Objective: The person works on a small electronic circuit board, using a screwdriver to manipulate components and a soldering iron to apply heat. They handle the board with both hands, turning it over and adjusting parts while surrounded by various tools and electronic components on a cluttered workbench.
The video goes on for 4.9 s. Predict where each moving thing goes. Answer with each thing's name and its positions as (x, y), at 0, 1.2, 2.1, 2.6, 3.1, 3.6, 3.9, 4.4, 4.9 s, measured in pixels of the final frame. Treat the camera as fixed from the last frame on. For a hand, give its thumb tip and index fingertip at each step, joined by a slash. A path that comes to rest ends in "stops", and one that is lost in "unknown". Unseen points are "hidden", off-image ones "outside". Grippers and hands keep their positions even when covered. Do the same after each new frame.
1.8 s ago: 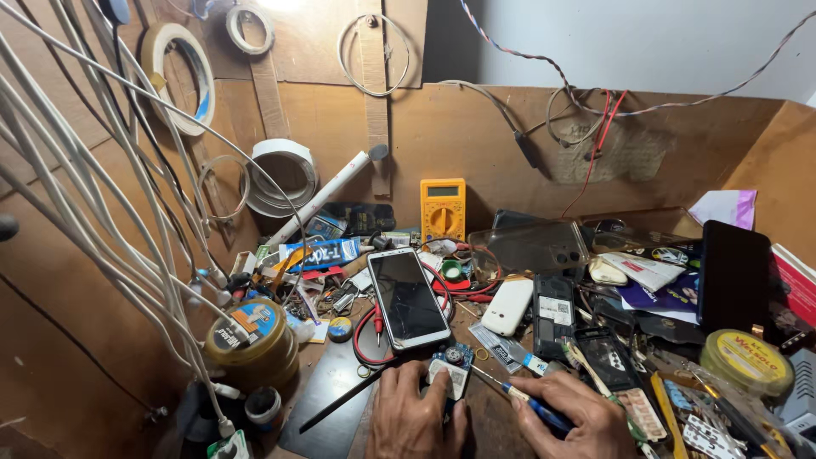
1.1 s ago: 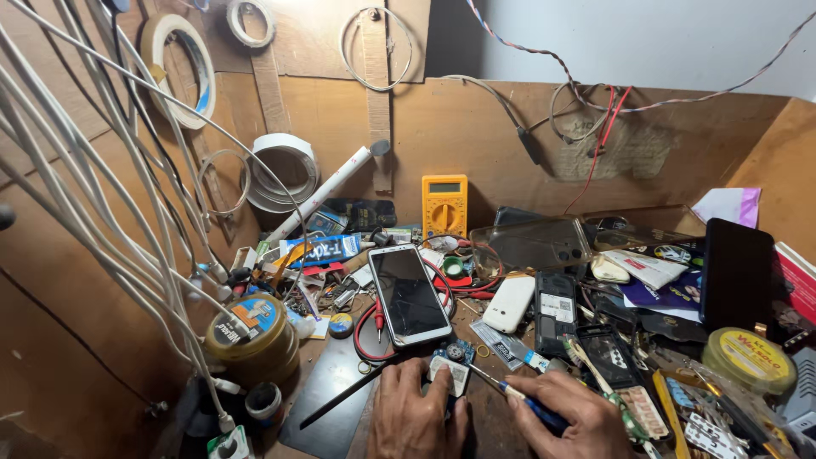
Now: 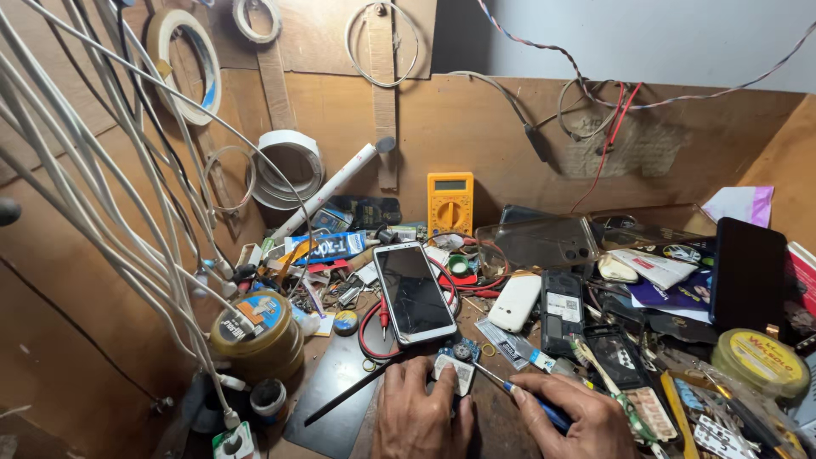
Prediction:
small blue circuit board: (456, 367) (473, 359) stops
left hand: (463, 405)/(450, 365) (467, 352)/(456, 338) (450, 353)/(448, 338) stops
right hand: (518, 396)/(519, 377) (534, 384)/(537, 362) (516, 400)/(515, 374) (520, 403)/(517, 376) (519, 408)/(517, 379) (515, 394)/(519, 376) (517, 392)/(522, 382) (519, 387)/(523, 377) (522, 397)/(523, 374)

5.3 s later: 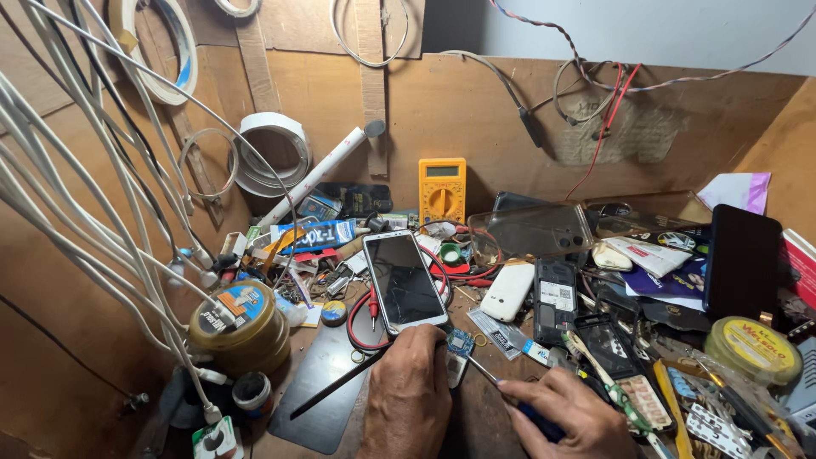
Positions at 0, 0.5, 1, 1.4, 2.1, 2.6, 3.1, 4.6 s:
small blue circuit board: (458, 358) (459, 358) (459, 360) (463, 359) (440, 371) (435, 361) stops
blue-handled screwdriver: (515, 398) (515, 399) (518, 399) (556, 385) (623, 369) (623, 376) stops
left hand: (440, 346)/(437, 340) (441, 345)/(436, 342) (441, 349)/(439, 345) (446, 351)/(444, 341) (432, 368)/(424, 354) stops
right hand: (512, 410)/(506, 376) (514, 414)/(505, 384) (515, 405)/(510, 376) (545, 380)/(554, 361) (680, 399)/(700, 385) outside outside outside

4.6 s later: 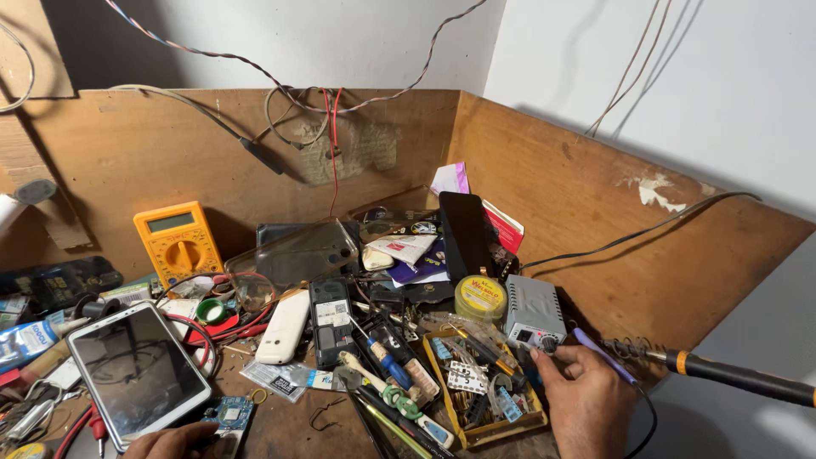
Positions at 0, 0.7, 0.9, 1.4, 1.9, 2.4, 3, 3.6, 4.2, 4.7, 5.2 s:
right hand: (539, 356)/(561, 356) (542, 349)/(558, 352) (542, 347)/(563, 352) (543, 348)/(560, 349) (541, 346)/(559, 352) (544, 346)/(558, 352) (548, 351)/(559, 357) (575, 366)/(572, 359) (550, 345)/(547, 358) (559, 360)/(559, 359) (586, 349)/(598, 338)

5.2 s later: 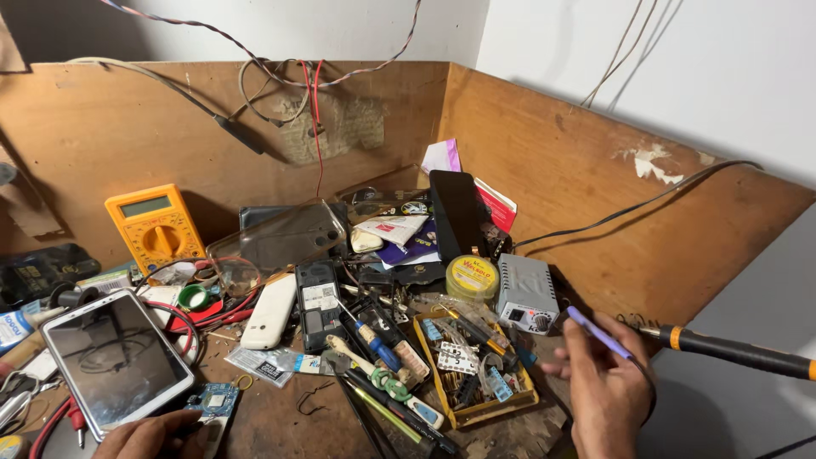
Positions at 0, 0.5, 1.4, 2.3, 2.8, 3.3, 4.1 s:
small blue circuit board: (216, 416) (214, 412) (211, 414) (200, 415) (196, 417) stops
purple soldering iron: (593, 329) (624, 362) (313, 415) (303, 415) (298, 416) (294, 417) (290, 419)
left hand: (202, 423)/(186, 413) (202, 424)/(188, 411) (190, 412)/(181, 398) (179, 413)/(172, 398) (173, 413)/(168, 403) stops
right hand: (576, 328)/(589, 316) (609, 324)/(617, 312) (303, 404)/(315, 398) (292, 403)/(301, 398) (287, 411)/(299, 398) (281, 415)/(291, 400) (275, 417)/(286, 398)

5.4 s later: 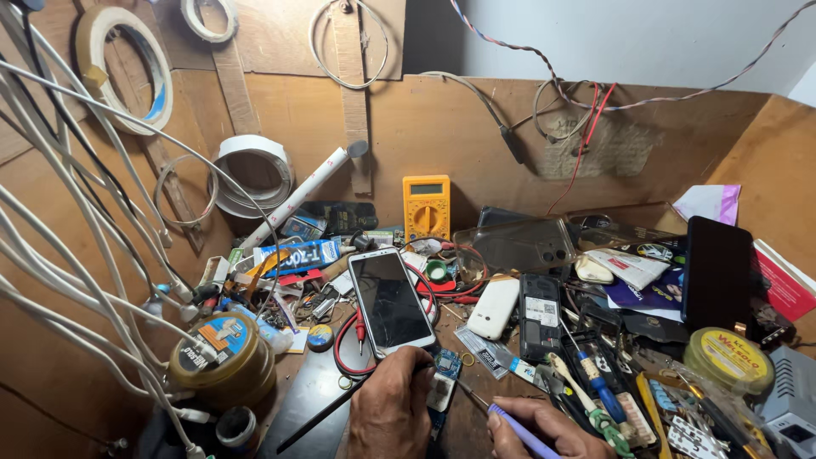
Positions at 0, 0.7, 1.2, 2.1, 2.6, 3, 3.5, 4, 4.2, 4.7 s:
purple soldering iron: (513, 423) (569, 406) (527, 388) (540, 386) (538, 390) (549, 383) (529, 389) (534, 391) (543, 387) (536, 391)
left hand: (430, 368)/(424, 356) (451, 361)/(456, 355) (449, 365)/(455, 358) (464, 380)/(468, 361) (481, 400)/(475, 386) (468, 404)/(467, 396) (458, 385)/(453, 373) (457, 375)/(456, 375) (454, 369)/(451, 371) (462, 380)/(457, 372)
right hand: (493, 412)/(502, 394) (535, 379)/(529, 355) (487, 374)/(493, 368) (491, 378)/(502, 369) (493, 382)/(501, 371) (511, 372)/(514, 361) (480, 380)/(491, 376) (481, 388)/(497, 381) (495, 379)/(509, 374) (486, 383)/(497, 380)

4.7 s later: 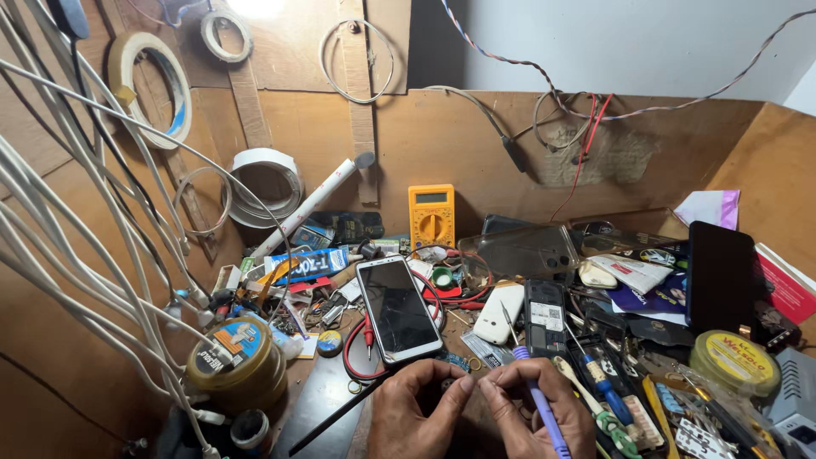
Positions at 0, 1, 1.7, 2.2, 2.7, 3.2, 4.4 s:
purple soldering iron: (537, 391) (542, 389) (537, 404) (550, 407) (545, 415) (542, 415) (547, 399)
left hand: (465, 382)/(460, 375) (451, 379)/(443, 371) (444, 377)/(439, 370) stops
right hand: (489, 385)/(500, 382) (501, 381)/(509, 373) (518, 361)/(503, 347) (518, 382)/(519, 388) (508, 393)/(510, 398) (504, 393)/(507, 398) (513, 374)/(516, 369)

